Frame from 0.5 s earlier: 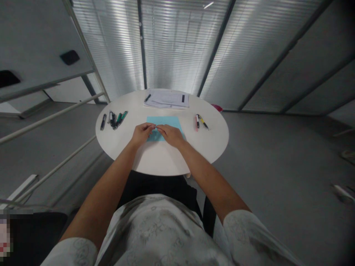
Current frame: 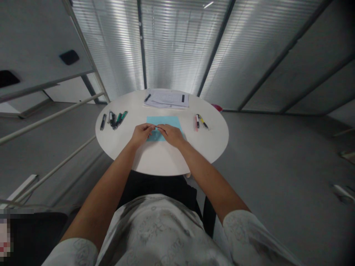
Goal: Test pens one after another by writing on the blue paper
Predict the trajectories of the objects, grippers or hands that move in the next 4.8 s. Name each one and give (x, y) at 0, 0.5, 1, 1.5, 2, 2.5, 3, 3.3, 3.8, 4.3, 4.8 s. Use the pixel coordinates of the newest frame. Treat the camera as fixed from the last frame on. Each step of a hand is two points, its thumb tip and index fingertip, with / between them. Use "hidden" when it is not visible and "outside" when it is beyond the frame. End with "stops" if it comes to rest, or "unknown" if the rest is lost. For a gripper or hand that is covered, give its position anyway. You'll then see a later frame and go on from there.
blue pen with black grip: (161, 129) (162, 131) (162, 131) (162, 131) (162, 131) (162, 131) (162, 131) (162, 131) (162, 131) (169, 125) (168, 128)
right hand: (159, 130)/(156, 127) (159, 130)/(156, 129) (159, 130)/(156, 130) (158, 131)/(157, 130) (158, 132)/(158, 132) (158, 133)/(158, 132) (158, 132)/(159, 132) (158, 132)/(158, 133) (158, 132)/(158, 132) (164, 126)/(165, 126) (164, 127)/(164, 127)

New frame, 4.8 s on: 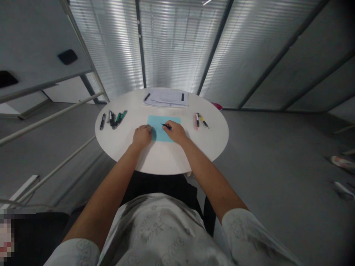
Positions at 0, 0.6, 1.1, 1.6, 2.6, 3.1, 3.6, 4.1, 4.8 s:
blue pen with black grip: (168, 127) (167, 128) (165, 128) (164, 129) (163, 131) (163, 132) (163, 132) (162, 131) (161, 129)
right hand: (163, 127)/(164, 127) (163, 128)/(164, 128) (161, 128)/(158, 126) (161, 129)/(156, 127) (159, 131)/(155, 129) stops

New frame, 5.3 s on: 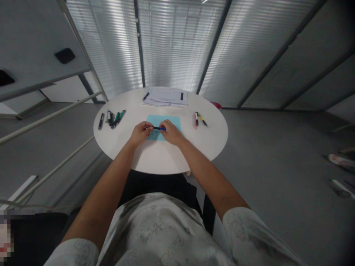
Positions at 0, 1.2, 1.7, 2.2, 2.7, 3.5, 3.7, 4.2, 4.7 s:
left hand: (154, 128)/(152, 127) (151, 126)/(150, 126) stops

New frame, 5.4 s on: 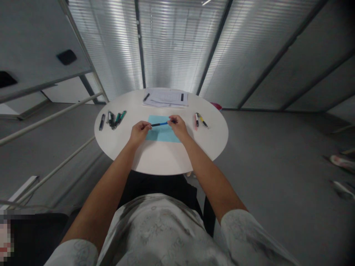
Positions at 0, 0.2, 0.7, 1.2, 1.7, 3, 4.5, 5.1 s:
blue pen with black grip: (163, 123) (164, 122) (168, 122) (179, 118) (180, 122) (173, 125) (177, 129) (176, 122)
left hand: (151, 126)/(151, 127) (153, 129)/(152, 128) (155, 133)/(155, 130) (151, 133)/(154, 131) stops
right hand: (168, 121)/(170, 118) (175, 114)/(174, 115) (178, 111)/(168, 120) (191, 108)/(180, 117) (185, 108)/(179, 116) (168, 123)/(169, 130) (175, 118)/(172, 118) (176, 120)/(176, 115)

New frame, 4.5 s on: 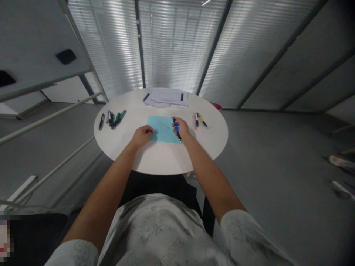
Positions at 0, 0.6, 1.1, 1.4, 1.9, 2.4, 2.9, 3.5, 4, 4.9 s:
blue pen with black grip: (177, 129) (176, 122) (175, 124) (178, 121) (185, 118) (191, 119) (191, 118) (192, 117) (193, 120) (193, 120)
left hand: (151, 134)/(154, 133) (151, 134)/(154, 133) (151, 134)/(154, 133) (151, 134)/(154, 134) (150, 134)/(154, 133) (150, 134)/(154, 133) (150, 134)/(154, 133) (150, 134)/(154, 133) (150, 133)/(153, 132) (130, 128)/(126, 125)
right hand: (175, 119)/(172, 118) (176, 120)/(176, 115) (175, 121)/(176, 114) (176, 121)/(178, 118) (185, 123)/(182, 120) (190, 125)/(188, 121) (191, 125)/(192, 123) (189, 124)/(189, 122) (170, 129)/(167, 129) (170, 129)/(167, 129)

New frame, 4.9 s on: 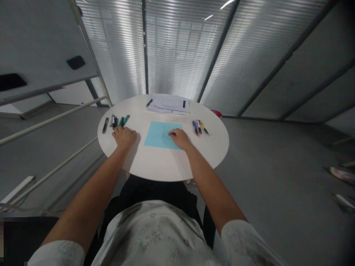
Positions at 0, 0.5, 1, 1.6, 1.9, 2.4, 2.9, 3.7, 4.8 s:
green pen with black grip: (125, 120) (128, 121) (127, 122) (128, 122) (130, 123) (138, 124) (167, 124) (164, 130) (165, 129)
left hand: (133, 133)/(129, 129) (131, 133)/(130, 127) (130, 132)/(131, 130) (131, 133)/(132, 130) (129, 132)/(130, 128) (129, 126)/(129, 125) (154, 122)/(152, 124) (152, 128)/(152, 131) (154, 129)/(153, 129)
right hand: (172, 135)/(168, 135) (172, 135)/(168, 135) (172, 136)/(168, 136) (172, 136)/(168, 136) (172, 136)/(168, 136) (173, 136)/(168, 136) (176, 127)/(173, 127) stops

